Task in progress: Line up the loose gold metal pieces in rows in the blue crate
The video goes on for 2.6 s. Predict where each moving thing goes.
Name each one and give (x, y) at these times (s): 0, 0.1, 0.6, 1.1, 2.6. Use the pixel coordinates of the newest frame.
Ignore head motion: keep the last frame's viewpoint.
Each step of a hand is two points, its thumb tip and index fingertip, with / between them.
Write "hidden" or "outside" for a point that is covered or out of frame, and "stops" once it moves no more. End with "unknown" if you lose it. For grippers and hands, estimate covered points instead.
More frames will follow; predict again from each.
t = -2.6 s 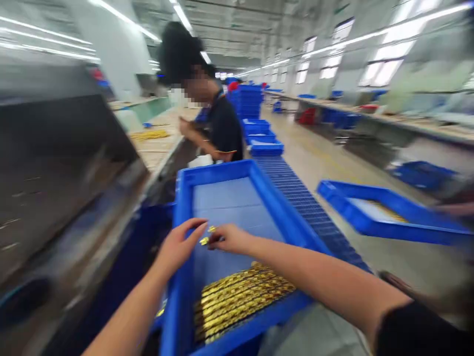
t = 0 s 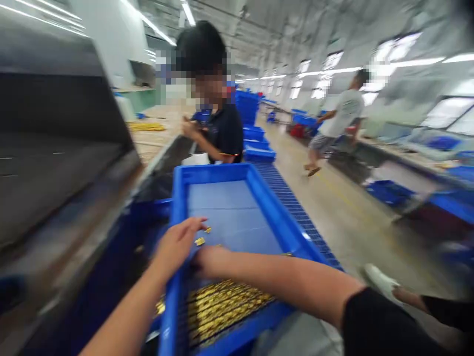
small gold metal pieces: (204, 235) (195, 240) (192, 239) (195, 233) (193, 235)
small gold metal piece: hidden hidden hidden (197, 261) (203, 283)
right hand: (192, 282)/(197, 278) (189, 277)/(192, 278) (187, 274)/(189, 277) (199, 263)/(201, 263) (204, 248)/(200, 249)

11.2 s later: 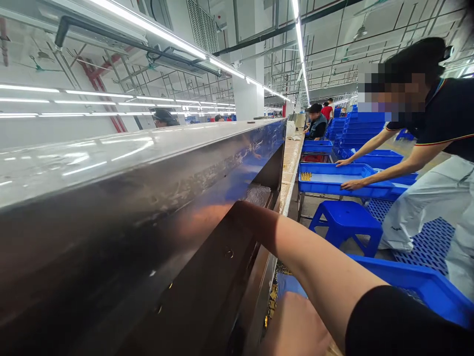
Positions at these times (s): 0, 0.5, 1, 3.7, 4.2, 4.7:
clear plastic bag of gold parts: hidden (336, 353) (350, 355) hidden outside outside

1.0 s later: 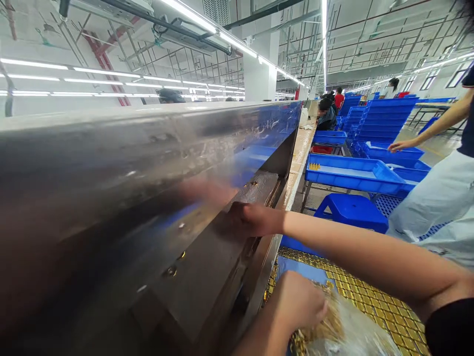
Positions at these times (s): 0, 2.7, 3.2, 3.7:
clear plastic bag of gold parts: (341, 326) hidden (331, 342) outside

